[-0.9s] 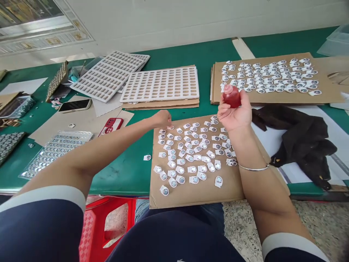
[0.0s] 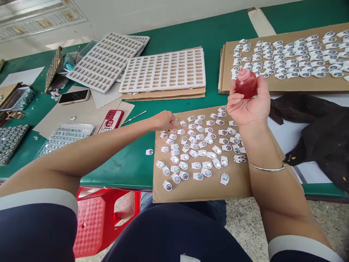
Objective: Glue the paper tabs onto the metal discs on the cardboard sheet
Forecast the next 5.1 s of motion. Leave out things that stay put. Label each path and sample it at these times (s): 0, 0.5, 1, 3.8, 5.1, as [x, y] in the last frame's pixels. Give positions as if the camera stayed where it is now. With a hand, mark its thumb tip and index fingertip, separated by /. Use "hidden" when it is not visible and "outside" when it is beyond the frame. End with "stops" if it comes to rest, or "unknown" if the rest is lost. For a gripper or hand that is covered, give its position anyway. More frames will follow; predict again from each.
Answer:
red squeeze glue bottle: [246, 83] [251, 80] [272, 72] [306, 75] [294, 127]
left hand: [175, 131]/[169, 128] [174, 129]/[171, 130] [124, 129]/[128, 134] [137, 137]/[139, 134] [152, 155]/[149, 152]
right hand: [262, 73]/[248, 72] [266, 70]/[250, 68] [294, 64]/[270, 65] [330, 86]/[310, 76] [295, 145]/[278, 133]

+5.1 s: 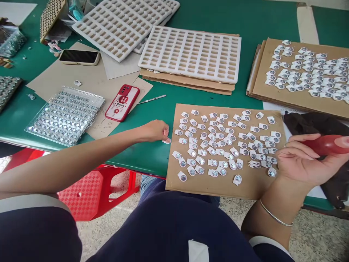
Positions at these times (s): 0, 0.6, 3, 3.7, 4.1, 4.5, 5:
red squeeze glue bottle: [326, 146] [334, 144] [296, 156] [303, 154] [303, 149] [295, 150] [296, 151]
white paper tab with metal disc: [166, 140] [165, 137] [140, 93] [172, 117] stops
left hand: [169, 142]/[165, 138] [169, 143]/[167, 136] [136, 94]/[136, 90] [170, 119]/[171, 114] [174, 121]/[174, 114] [172, 122]/[171, 116] [172, 122]/[171, 117]
right hand: [325, 163]/[303, 148] [336, 161]/[320, 149] [326, 160]/[317, 155] [321, 159]/[302, 146] [334, 156]/[307, 144] [316, 155]/[299, 143] [315, 151]/[292, 146]

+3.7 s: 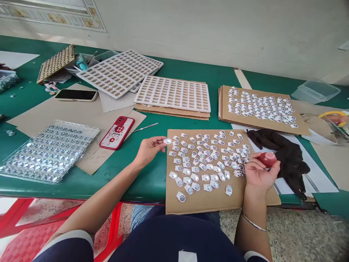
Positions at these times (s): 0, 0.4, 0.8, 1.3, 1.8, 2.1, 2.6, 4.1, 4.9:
red squeeze glue bottle: [267, 159] [265, 156] [261, 157] [261, 157] [260, 157] [260, 157] [238, 142] [216, 152] [217, 153]
white paper tab with metal disc: [167, 141] [170, 141] [168, 142] [168, 142] [168, 142] [168, 142] [194, 147] [194, 153] [193, 154]
left hand: [167, 143]/[167, 139] [170, 145]/[169, 139] [169, 145]/[167, 140] [168, 145]/[166, 142] [168, 145]/[167, 142] [168, 146]/[167, 141] [193, 151]/[191, 145] [193, 156]/[193, 151] [193, 156]/[193, 151]
right hand: [278, 161]/[264, 153] [281, 157]/[265, 151] [274, 158]/[262, 151] [271, 156]/[258, 154] [272, 156]/[259, 153] [273, 159]/[261, 152] [248, 139]/[235, 137] [211, 151]/[216, 147] [210, 152]/[216, 147]

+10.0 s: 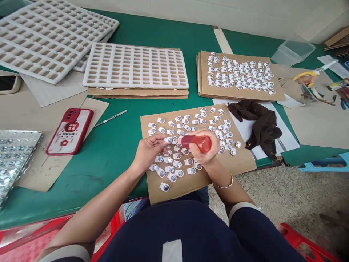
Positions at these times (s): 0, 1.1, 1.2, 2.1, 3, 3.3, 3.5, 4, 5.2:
red squeeze glue bottle: [196, 143] [196, 143] [196, 143] [196, 140] [195, 141] [194, 142] [194, 142] [194, 143] [204, 137]
right hand: [189, 144]/[197, 136] [189, 144]/[196, 136] [189, 144]/[196, 136] [191, 140]/[196, 134] [190, 141]/[195, 134] [189, 142]/[194, 135] [188, 142]/[194, 135] [188, 143]/[194, 136] [207, 136]/[207, 130]

